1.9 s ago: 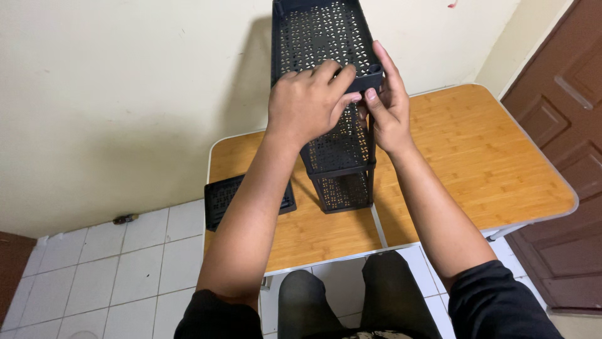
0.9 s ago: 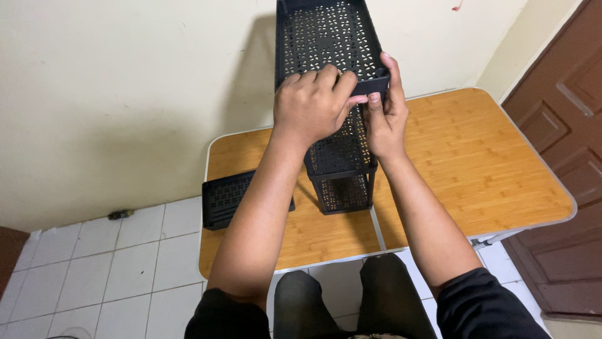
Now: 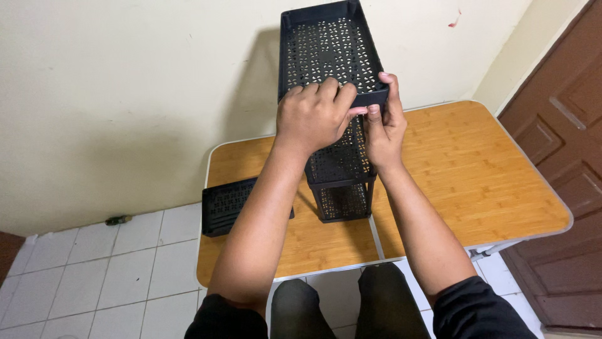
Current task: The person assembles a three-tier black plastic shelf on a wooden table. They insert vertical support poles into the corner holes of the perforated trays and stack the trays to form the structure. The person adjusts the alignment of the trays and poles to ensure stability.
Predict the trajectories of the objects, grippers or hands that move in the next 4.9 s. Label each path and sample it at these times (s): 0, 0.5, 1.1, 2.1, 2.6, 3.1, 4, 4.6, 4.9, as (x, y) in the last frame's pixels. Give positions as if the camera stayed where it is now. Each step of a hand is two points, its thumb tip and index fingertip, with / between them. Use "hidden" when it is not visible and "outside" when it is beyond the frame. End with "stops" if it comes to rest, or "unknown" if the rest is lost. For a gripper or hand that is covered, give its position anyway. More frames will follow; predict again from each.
left hand: (366, 104)/(340, 95) (364, 104)/(341, 97) (364, 102)/(338, 99) (364, 104)/(338, 97) (365, 106)/(338, 96) (361, 107)/(339, 94) (310, 122)/(308, 119) (340, 130)/(336, 120) (355, 133)/(356, 117)
right hand: (372, 101)/(384, 75) (371, 102)/(382, 77) (372, 101)/(383, 76) (372, 101)/(385, 70) (371, 98)/(386, 69) (371, 99)/(384, 68) (379, 95)/(392, 66) (407, 82)/(415, 51) (413, 73)/(418, 44)

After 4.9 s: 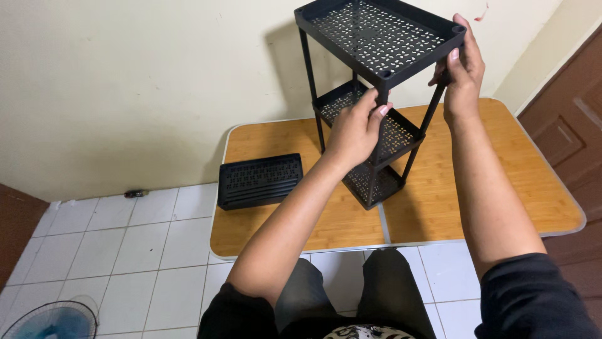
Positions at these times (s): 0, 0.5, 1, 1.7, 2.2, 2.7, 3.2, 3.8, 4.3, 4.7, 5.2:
black three-tier plastic shelf: (373, 109) (373, 109) (377, 107) (372, 107) (373, 104) (377, 102) stops
left hand: (386, 106)/(388, 90) (410, 103)/(405, 93) (405, 106)/(400, 106) (412, 74)/(422, 51) (422, 73)/(438, 54) (431, 69)/(437, 53) (449, 73)/(442, 55) (448, 70)/(445, 54) stops
right hand: (449, 50)/(457, 21) (441, 70)/(465, 49) (422, 79)/(467, 52) (448, 70)/(473, 40) (452, 76)/(476, 41) (449, 76)/(473, 48) (450, 78)/(483, 44) stops

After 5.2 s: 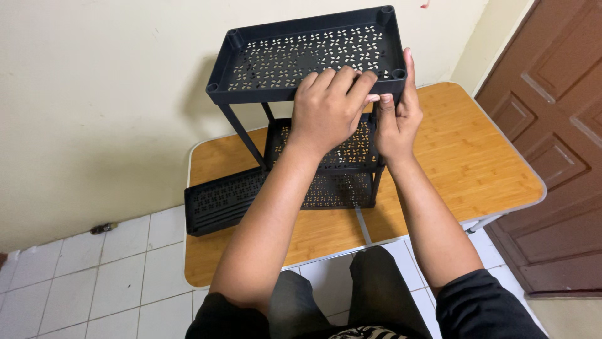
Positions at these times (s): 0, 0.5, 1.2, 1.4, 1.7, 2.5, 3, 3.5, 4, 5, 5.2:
black three-tier plastic shelf: (316, 123) (315, 124) (315, 125) (315, 124) (315, 124) (315, 125) (315, 124) (315, 124) (317, 126) (322, 130) (325, 132)
left hand: (376, 89)/(370, 76) (375, 91)/(369, 77) (369, 90)/(368, 77) (369, 90)/(368, 77) (369, 91)/(368, 78) (368, 91)/(368, 79) (371, 91)/(366, 79) (372, 90)/(367, 77) (359, 97)/(363, 65) (248, 130)/(262, 135) (257, 133)/(271, 139)
right hand: (384, 90)/(411, 54) (383, 91)/(411, 54) (383, 91)/(410, 58) (383, 91)/(411, 55) (382, 91)/(410, 55) (384, 92)/(409, 58) (383, 90)/(409, 58) (381, 91)/(406, 56) (377, 88)/(402, 53) (393, 70)/(410, 35) (403, 64)/(413, 29)

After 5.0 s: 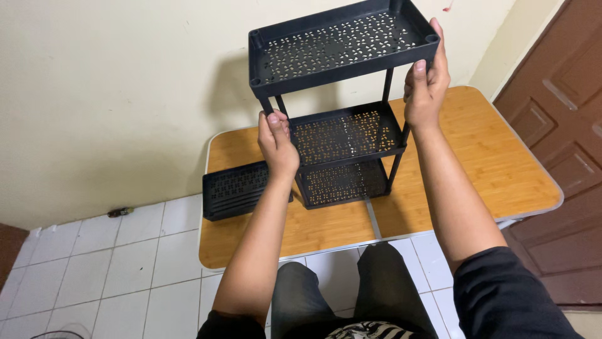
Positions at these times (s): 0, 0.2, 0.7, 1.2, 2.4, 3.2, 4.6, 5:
left hand: (272, 114)/(285, 120) (282, 117)/(294, 124) (297, 132)/(306, 136) (326, 133)/(332, 135) (352, 145)/(344, 144) (302, 115)/(312, 118) (313, 113)/(315, 109) (310, 110)/(311, 99)
right hand: (420, 59)/(437, 27) (430, 54)/(441, 21) (440, 45)/(427, 18) (407, 64)/(429, 48) (387, 98)/(363, 130) (419, 91)/(392, 128) (379, 94)/(412, 58) (377, 97)/(404, 57)

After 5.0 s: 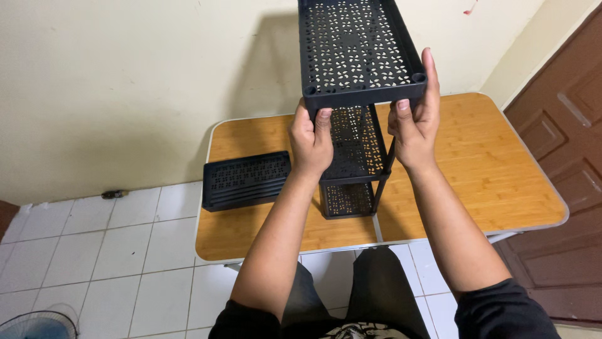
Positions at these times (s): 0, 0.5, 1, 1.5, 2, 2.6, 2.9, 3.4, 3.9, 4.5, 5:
left hand: (327, 107)/(328, 95) (329, 109)/(329, 98) (330, 108)/(330, 99) (330, 109)/(327, 100) (362, 115)/(354, 105) (392, 98)/(410, 74) (395, 97)/(405, 76) (396, 99)/(400, 79) (390, 96)/(400, 79) stops
right hand: (400, 99)/(431, 58) (406, 100)/(435, 65) (405, 100)/(427, 71) (405, 99)/(428, 70) (404, 100)/(434, 63) (404, 100)/(426, 65) (403, 100)/(427, 62) (403, 102)/(428, 65) stops

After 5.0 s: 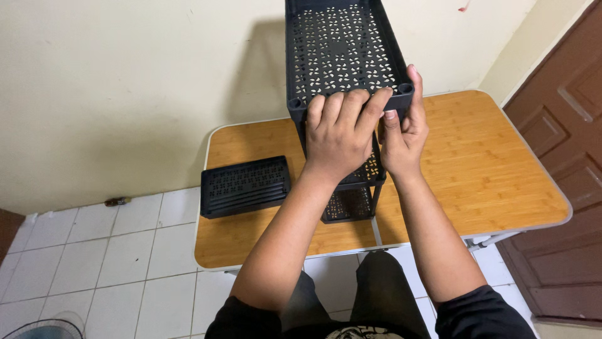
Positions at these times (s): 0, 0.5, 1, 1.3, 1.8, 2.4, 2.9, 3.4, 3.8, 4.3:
left hand: (372, 107)/(386, 86) (371, 107)/(388, 85) (377, 107)/(390, 84) (379, 109)/(392, 86) (372, 106)/(401, 84) (369, 105)/(399, 82) (365, 102)/(395, 79) (344, 111)/(344, 82) (306, 110)/(309, 105) (302, 117)/(312, 108)

